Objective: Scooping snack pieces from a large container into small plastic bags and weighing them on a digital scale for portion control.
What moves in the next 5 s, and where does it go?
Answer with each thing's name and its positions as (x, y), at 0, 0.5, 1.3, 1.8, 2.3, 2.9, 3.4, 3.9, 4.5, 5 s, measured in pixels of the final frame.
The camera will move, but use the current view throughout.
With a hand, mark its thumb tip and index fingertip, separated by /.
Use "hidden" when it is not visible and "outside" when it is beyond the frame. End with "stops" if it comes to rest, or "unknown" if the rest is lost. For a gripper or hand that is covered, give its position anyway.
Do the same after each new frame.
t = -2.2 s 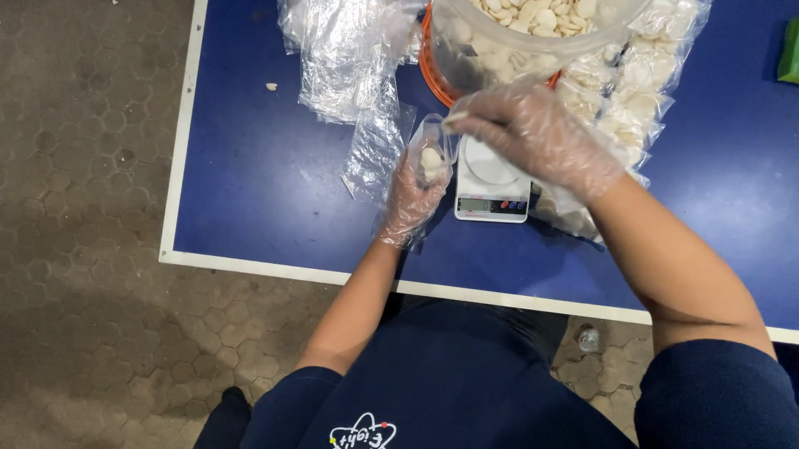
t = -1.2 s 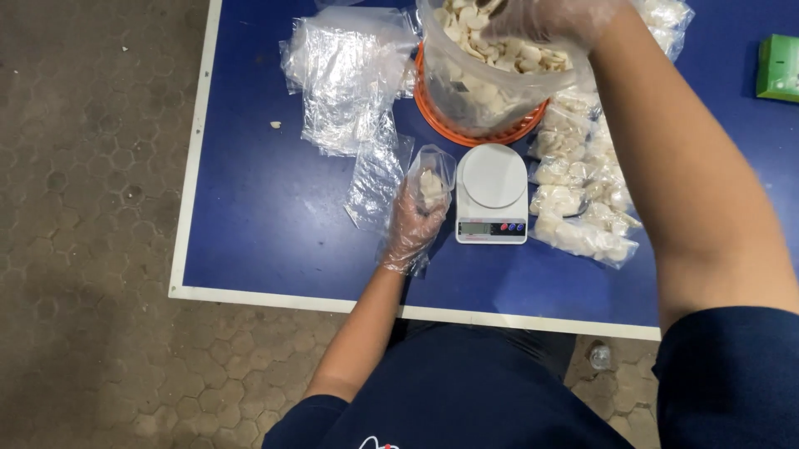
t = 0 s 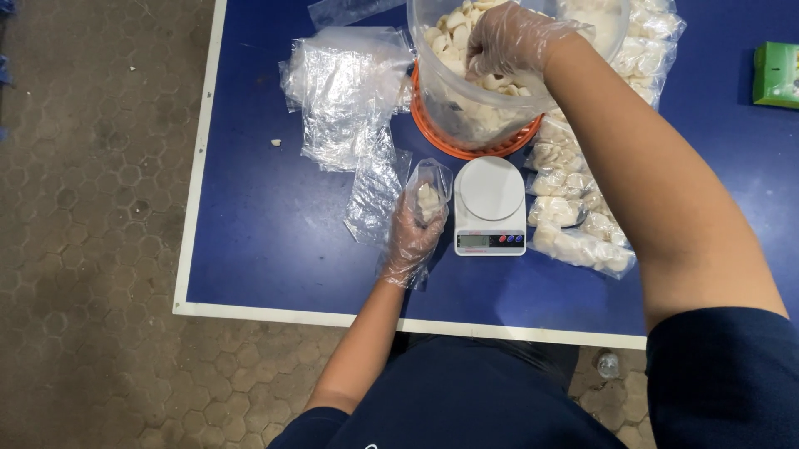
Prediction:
left hand: (445, 208)/(429, 174) (443, 210)/(424, 175) (446, 216)/(430, 186) (448, 216)/(431, 185) (443, 208)/(433, 190) (444, 206)/(427, 171) (444, 206)/(426, 178) (444, 210)/(433, 186) stops

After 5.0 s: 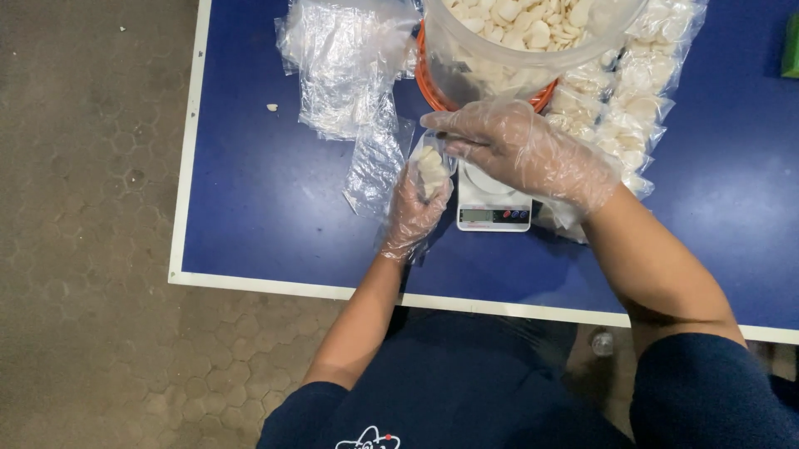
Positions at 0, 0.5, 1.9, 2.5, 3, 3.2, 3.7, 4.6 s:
right hand: (442, 147)/(423, 127) (598, 61)/(498, 7) (505, 54)/(502, 34) (451, 148)/(447, 139) (522, 21)/outside (529, 73)/(515, 40) (527, 29)/(514, 38) (472, 112)/(470, 108)

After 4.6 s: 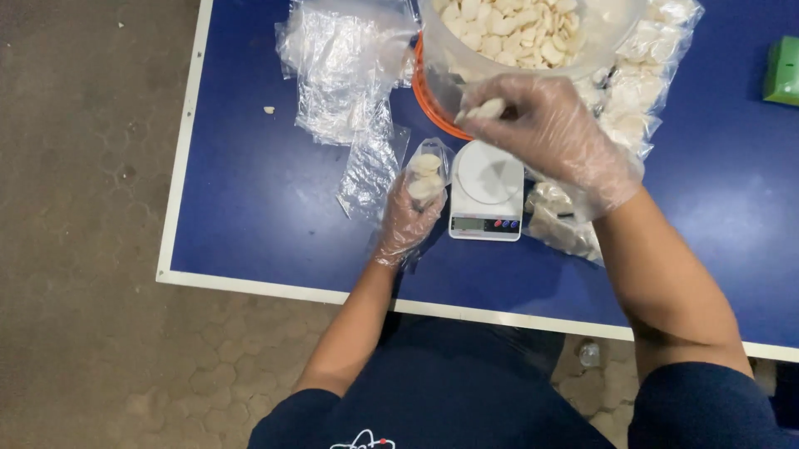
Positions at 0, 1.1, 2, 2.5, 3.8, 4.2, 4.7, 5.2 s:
small clear plastic bag of snack pieces: (426, 173) (425, 177) (508, 205) (519, 275) (504, 254) (486, 255) (492, 261) (512, 223)
left hand: (444, 193)/(429, 165) (443, 200)/(433, 171) (442, 233)/(429, 166) (524, 297)/(539, 247) (514, 248)/(513, 223) (482, 223)/(494, 214) (500, 290)/(501, 259) (507, 231)/(503, 203)
right hand: (465, 122)/(463, 118) (431, 156)/(422, 144) (517, 203)/(515, 194) (516, 230)/(528, 218) (569, 194)/(560, 183) (471, 255)/(471, 227) (494, 240)/(483, 216) (498, 234)/(514, 208)

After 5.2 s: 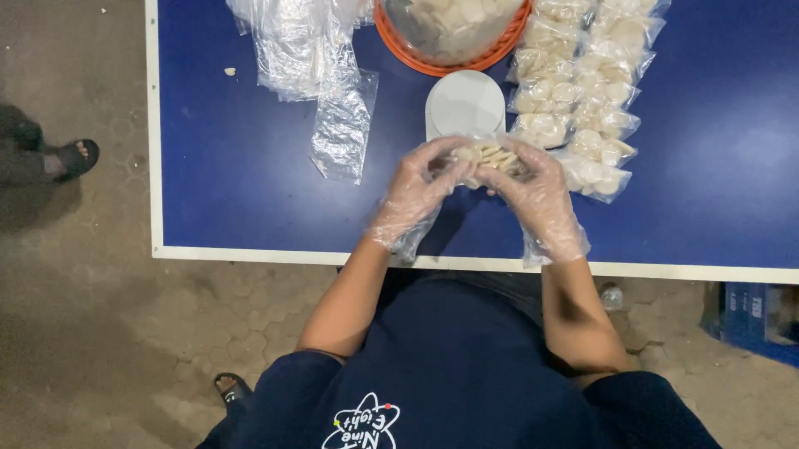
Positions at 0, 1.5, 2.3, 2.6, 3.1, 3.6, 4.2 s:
small clear plastic bag of snack pieces: (481, 160) (462, 106) (462, 106) (472, 106) (401, 132) (420, 159) (431, 173)
left hand: (478, 169)/(473, 139) (356, 127)/(371, 147) (446, 118)/(435, 108) (477, 129)/(463, 74) (381, 129)/(397, 87) (416, 162)/(407, 122) (429, 175)/(419, 145)
right hand: (468, 174)/(485, 143) (697, 118)/(694, 151) (701, 119)/(701, 155) (700, 125)/(702, 160) (564, 193)/(634, 129) (457, 125)/(475, 99) (397, 192)/(419, 159)

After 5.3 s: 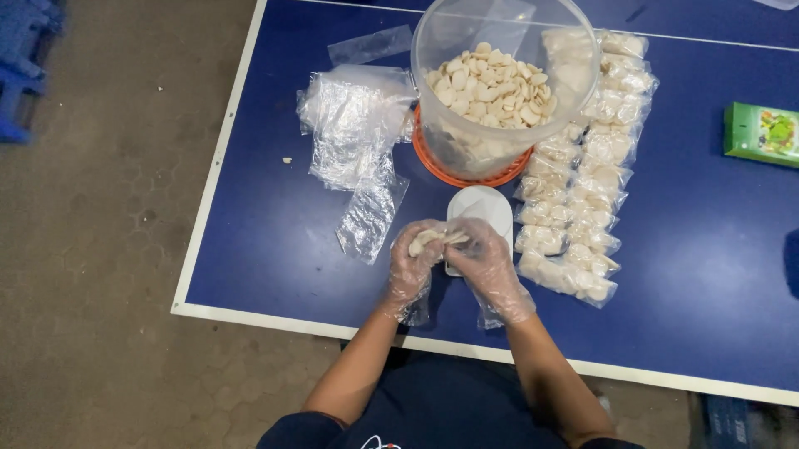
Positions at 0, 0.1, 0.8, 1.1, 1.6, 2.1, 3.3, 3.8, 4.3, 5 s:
small clear plastic bag of snack pieces: (438, 239) (436, 237) (426, 241) (425, 249) (408, 254) (402, 257) (395, 232) (454, 233) (483, 259) (484, 230)
left hand: (450, 240)/(436, 227) (448, 236)/(437, 222) (437, 234)/(430, 222) (435, 240)/(427, 227) (427, 248)/(417, 234) (413, 252)/(407, 242) (383, 221)/(393, 214) (461, 229)/(451, 210) (472, 240)/(471, 227) (490, 233)/(479, 207)
right hand: (431, 247)/(450, 226) (435, 238)/(448, 222) (423, 249)/(433, 223) (446, 243)/(448, 227) (430, 275)/(429, 256) (443, 254)/(438, 241) unknown

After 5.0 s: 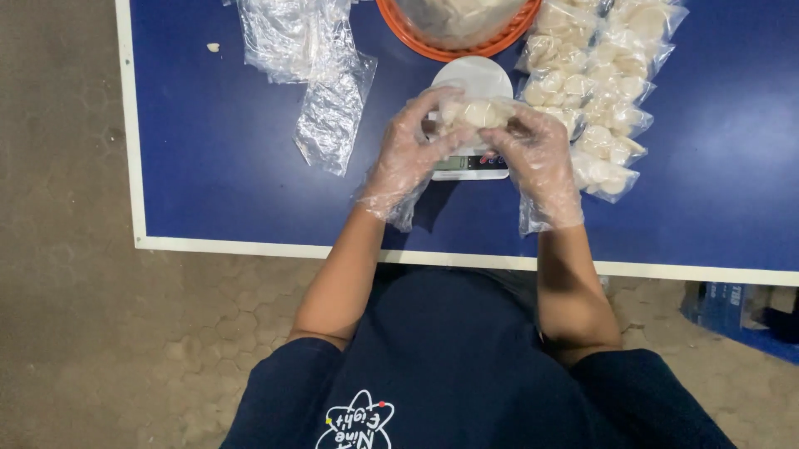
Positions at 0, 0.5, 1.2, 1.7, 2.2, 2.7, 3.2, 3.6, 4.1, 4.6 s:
small clear plastic bag of snack pieces: (472, 117) (474, 95) (470, 93) (470, 93) (470, 93) (470, 93) (465, 97) (417, 135) (426, 195) (479, 221)
left hand: (478, 122)/(464, 86) (465, 102)/(449, 86) (385, 111)/(389, 140) (389, 119)/(382, 149) (391, 119)/(387, 148) (391, 128)/(398, 142) (473, 131)/(484, 64) (424, 143)/(412, 112) (454, 217)/(418, 167) (491, 224)/(480, 187)
right hand: (474, 131)/(489, 117) (734, 96)/(725, 86) (738, 137)/(727, 171) (729, 137)/(726, 172) (716, 143)/(719, 171) (727, 166)/(718, 191) (657, 194)/(640, 213) (602, 179)/(587, 198) (439, 196)/(450, 176) (491, 200)/(487, 181)

